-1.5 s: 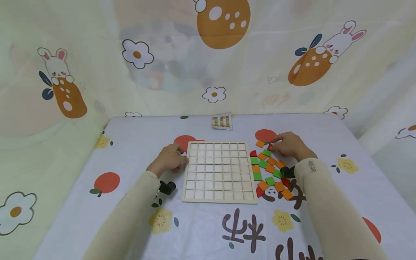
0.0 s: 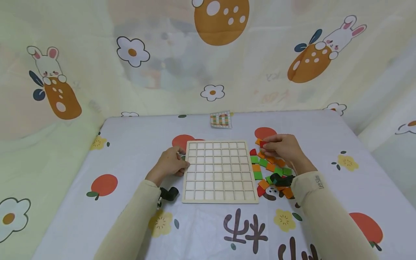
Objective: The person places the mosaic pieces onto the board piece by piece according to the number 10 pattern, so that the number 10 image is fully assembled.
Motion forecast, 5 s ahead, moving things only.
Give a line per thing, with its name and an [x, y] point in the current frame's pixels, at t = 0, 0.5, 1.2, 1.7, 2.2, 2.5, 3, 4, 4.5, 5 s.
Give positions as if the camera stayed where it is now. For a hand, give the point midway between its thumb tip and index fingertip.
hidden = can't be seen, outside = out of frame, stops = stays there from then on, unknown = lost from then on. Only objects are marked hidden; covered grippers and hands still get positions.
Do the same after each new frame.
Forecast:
red quarter-circle mosaic piece: [263, 144] [244, 145] [235, 150] [234, 151] stops
orange square mosaic piece: [258, 142] hidden hidden hidden hidden hidden [259, 142] [256, 141] [244, 145] [236, 147]
right hand: [267, 142] [250, 144] [243, 149] [241, 149] [240, 150] [240, 149] [264, 141] [262, 139] [251, 141] [244, 144]

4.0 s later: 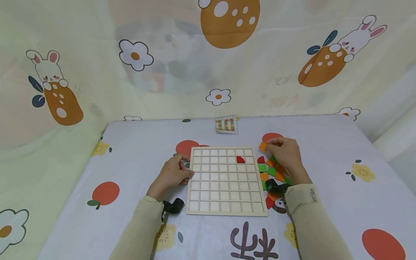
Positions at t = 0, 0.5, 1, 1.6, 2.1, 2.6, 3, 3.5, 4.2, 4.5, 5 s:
orange square mosaic piece: [263, 147] [251, 151] [243, 153] [235, 155] [234, 158] stops
right hand: [270, 145] [259, 148] [251, 151] [243, 152] [240, 154] [239, 154] [240, 154] [262, 153] [264, 159] [265, 159] [263, 155]

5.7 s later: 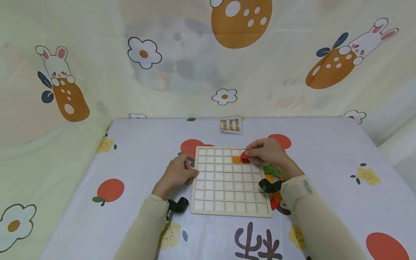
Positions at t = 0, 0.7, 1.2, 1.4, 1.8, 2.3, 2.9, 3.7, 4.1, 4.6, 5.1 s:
red quarter-circle mosaic piece: [244, 155] [232, 157] [229, 158] stops
green square mosaic piece: [281, 159] [281, 159] [281, 159] [281, 159] [281, 159] [281, 159] [279, 159] [278, 159] [276, 156] [262, 159] [252, 164]
right hand: [251, 151] [239, 152] [237, 153] [236, 153] [235, 154] [236, 154] [270, 150] [283, 158] [282, 154] [269, 156] [259, 160]

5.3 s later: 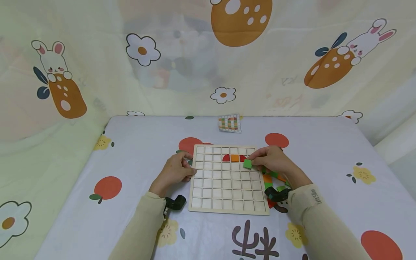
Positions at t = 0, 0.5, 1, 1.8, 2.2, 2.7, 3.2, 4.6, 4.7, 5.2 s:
green square mosaic piece: [266, 168] [266, 168] [266, 168] [266, 168] [266, 168] [266, 168] [265, 168] [247, 164] [245, 164] [234, 163]
right hand: [255, 160] [253, 161] [252, 161] [238, 155] [242, 154] [270, 157] [270, 165] [255, 161] [252, 161] [241, 159]

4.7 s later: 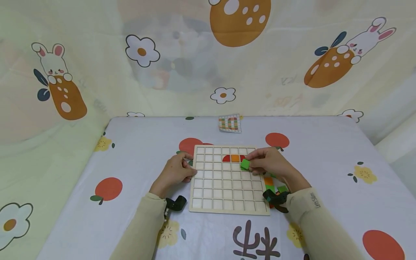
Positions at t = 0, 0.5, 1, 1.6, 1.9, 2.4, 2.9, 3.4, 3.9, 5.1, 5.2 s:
green square mosaic piece: [245, 164] [234, 163] [228, 164] stops
orange square mosaic piece: [272, 163] [272, 163] [272, 163] [272, 163] [272, 163] [272, 163] [271, 163] [271, 163] [268, 162] [249, 172] [248, 173]
right hand: [252, 161] [241, 159] [237, 159] [235, 160] [235, 161] [235, 161] [258, 153] [275, 162] [272, 160] [256, 168] [255, 168]

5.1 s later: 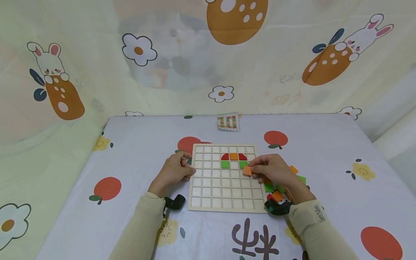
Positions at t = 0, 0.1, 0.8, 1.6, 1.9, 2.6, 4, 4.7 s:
orange square mosaic piece: [293, 169] [293, 169] [293, 169] [293, 169] [292, 169] [291, 170] [255, 169] [239, 170]
right hand: [254, 166] [254, 166] [253, 168] [252, 168] [266, 160] [294, 166] [263, 164] [248, 165]

